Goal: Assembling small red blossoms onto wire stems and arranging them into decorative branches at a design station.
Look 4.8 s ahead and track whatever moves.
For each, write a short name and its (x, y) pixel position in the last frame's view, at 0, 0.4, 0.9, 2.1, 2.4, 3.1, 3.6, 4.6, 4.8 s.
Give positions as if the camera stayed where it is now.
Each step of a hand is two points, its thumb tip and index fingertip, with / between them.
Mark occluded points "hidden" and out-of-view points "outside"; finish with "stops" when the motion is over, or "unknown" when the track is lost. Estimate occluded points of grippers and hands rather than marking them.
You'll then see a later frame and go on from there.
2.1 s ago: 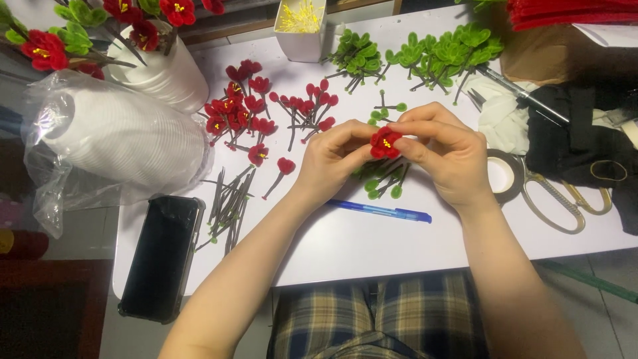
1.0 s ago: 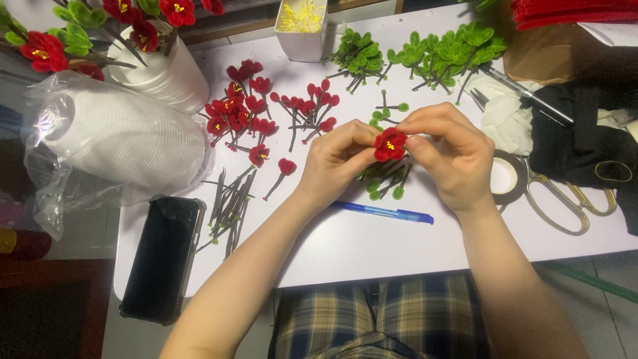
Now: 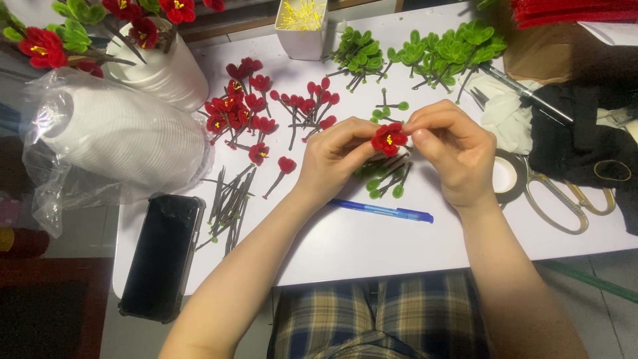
red blossom with yellow center: (389, 140) (392, 142) (390, 140) (386, 139) (384, 132) (379, 125) (383, 122) (221, 172) (241, 164)
left hand: (382, 143)/(386, 133) (385, 144)/(392, 136) (384, 139)/(390, 130) (384, 137)/(388, 127) (378, 132)/(381, 122) (376, 132)/(376, 117) (374, 130)/(374, 114) (213, 174)/(212, 173) (230, 173)/(233, 170)
right hand: (415, 128)/(408, 128) (397, 125)/(401, 130) (405, 122)/(396, 113) (392, 131)/(394, 131) (390, 134)/(390, 124) (379, 140)/(385, 128) (369, 147)/(383, 134) (386, 125)/(391, 138) (386, 124)/(389, 136)

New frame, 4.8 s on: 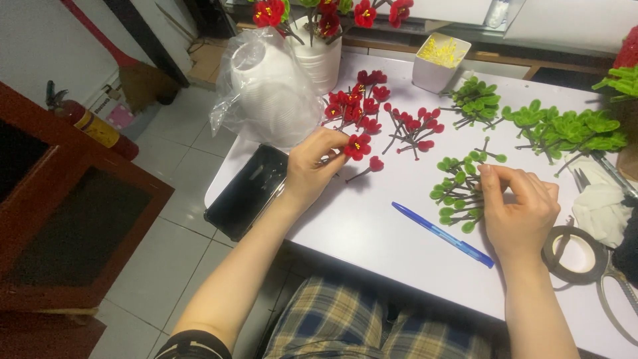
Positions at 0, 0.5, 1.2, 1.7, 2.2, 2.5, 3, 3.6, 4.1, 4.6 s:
red blossom with yellow center: (357, 147) (366, 138) (472, 167) (469, 168) (466, 168) (469, 170) (470, 172) (424, 137) (458, 168) (446, 147)
left hand: (344, 150)/(351, 148) (354, 146)/(358, 143) (458, 171)/(469, 157) (461, 173)/(464, 165) (461, 171)/(464, 162) (462, 174)/(468, 163) (461, 178)/(468, 169) (426, 140)/(417, 135) (459, 171)/(453, 168) (448, 148)/(444, 144)
right hand: (487, 166)/(485, 178) (485, 168)/(485, 179) (470, 179)/(478, 175) (473, 174)/(474, 175) (474, 176)/(486, 166) (481, 169)/(486, 173) (484, 166)/(482, 174) (498, 161)/(486, 164) (467, 170)/(473, 170) (471, 170)/(474, 174)

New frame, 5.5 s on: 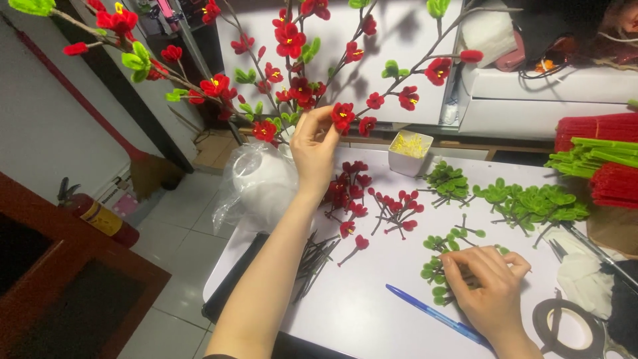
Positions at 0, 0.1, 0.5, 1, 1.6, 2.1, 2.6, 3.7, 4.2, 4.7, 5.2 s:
red blossom with yellow center: (342, 116) (348, 120) (428, 231) (445, 245) (443, 246) (442, 246) (427, 228) (266, 86) (275, 92) (275, 94) (272, 89)
left hand: (339, 121)/(338, 110) (346, 125)/(346, 115) (427, 229)/(425, 220) (444, 242)/(444, 235) (442, 246)/(443, 240) (445, 248)/(443, 238) (430, 234)/(428, 224) (278, 97)/(279, 101) (279, 102)/(278, 108) (276, 111)/(280, 106) (280, 96)/(277, 108)
right hand: (443, 259)/(443, 270) (444, 260)/(443, 270) (430, 258)/(439, 244) (441, 249)/(450, 250) (441, 253)/(450, 255) (438, 250)/(447, 237) (441, 250)/(451, 242) (463, 248)/(447, 256) stops

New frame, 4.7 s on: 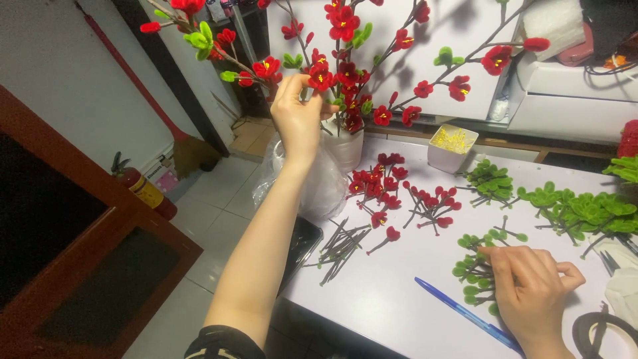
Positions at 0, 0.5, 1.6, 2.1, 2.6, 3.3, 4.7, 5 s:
red blossom with yellow center: (319, 78) (317, 73) (324, 75) (335, 81) (386, 105) (406, 171) (325, 58) (327, 61)
left hand: (319, 95)/(324, 90) (324, 80)/(320, 92) (327, 83)/(327, 89) (336, 94)/(339, 93) (394, 136)/(391, 133) (396, 189)/(405, 182) (329, 75)/(330, 67) (327, 79)/(326, 79)

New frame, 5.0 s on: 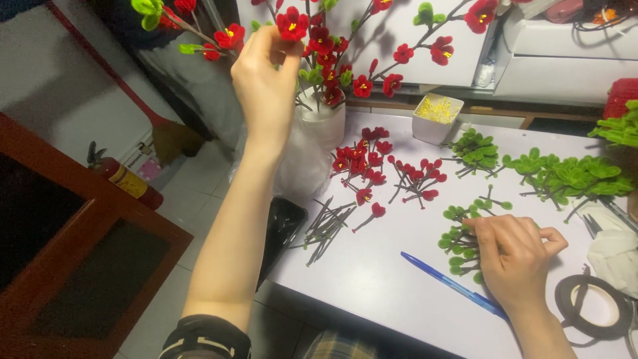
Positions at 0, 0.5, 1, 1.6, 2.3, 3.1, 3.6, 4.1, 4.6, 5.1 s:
red blossom with yellow center: (291, 25) (326, 139) (346, 206) stops
long red pipe cleaner: hidden hidden hidden hidden hidden (577, 179) (530, 173) (555, 197) (554, 202) (565, 206)
left hand: (294, 47)/(293, 47) (357, 191)/(356, 174) (469, 221)/(474, 212) (467, 209)/(471, 191) (461, 200)/(465, 186) (458, 199)/(462, 193) (452, 192)/(457, 167) (470, 204)/(473, 192) (462, 206)/(468, 196) (469, 205)/(469, 195)
right hand: (482, 220)/(465, 231) (475, 214)/(464, 225) (528, 209)/(520, 197) (615, 165)/(628, 154) (593, 183)/(590, 183) outside (470, 202)/(467, 201) (497, 204)/(502, 197) stops

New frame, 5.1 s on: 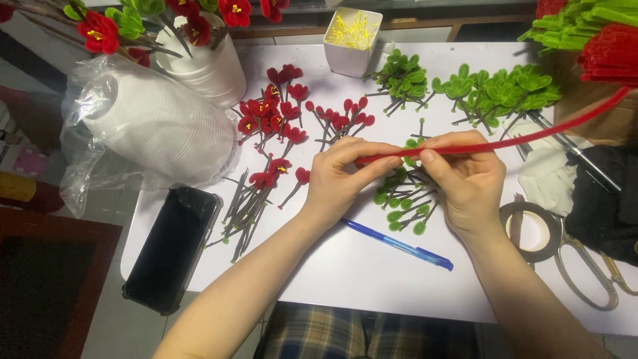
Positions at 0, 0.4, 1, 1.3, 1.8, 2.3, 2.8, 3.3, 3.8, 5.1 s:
long red pipe cleaner: (503, 144) (464, 206) (432, 204) (440, 209) (432, 220) (432, 223) (387, 249) (424, 284) (434, 275) (352, 176)
left hand: (399, 161)/(397, 148) (381, 142)/(377, 133) (385, 147)/(381, 143) (397, 154)/(397, 150) (397, 162)/(401, 155) (393, 158)/(400, 155) (399, 173)/(409, 179) (429, 231)/(430, 230) (416, 193)/(426, 182) (410, 187)/(420, 181)
right hand: (426, 152)/(435, 144) (421, 151)/(411, 139) (414, 164)/(407, 151) (423, 151)/(414, 143) (404, 162)/(409, 157) (399, 162)/(410, 157) (407, 166)/(405, 165) (443, 220)/(449, 208) (437, 227)/(430, 229) (422, 194)/(420, 184)

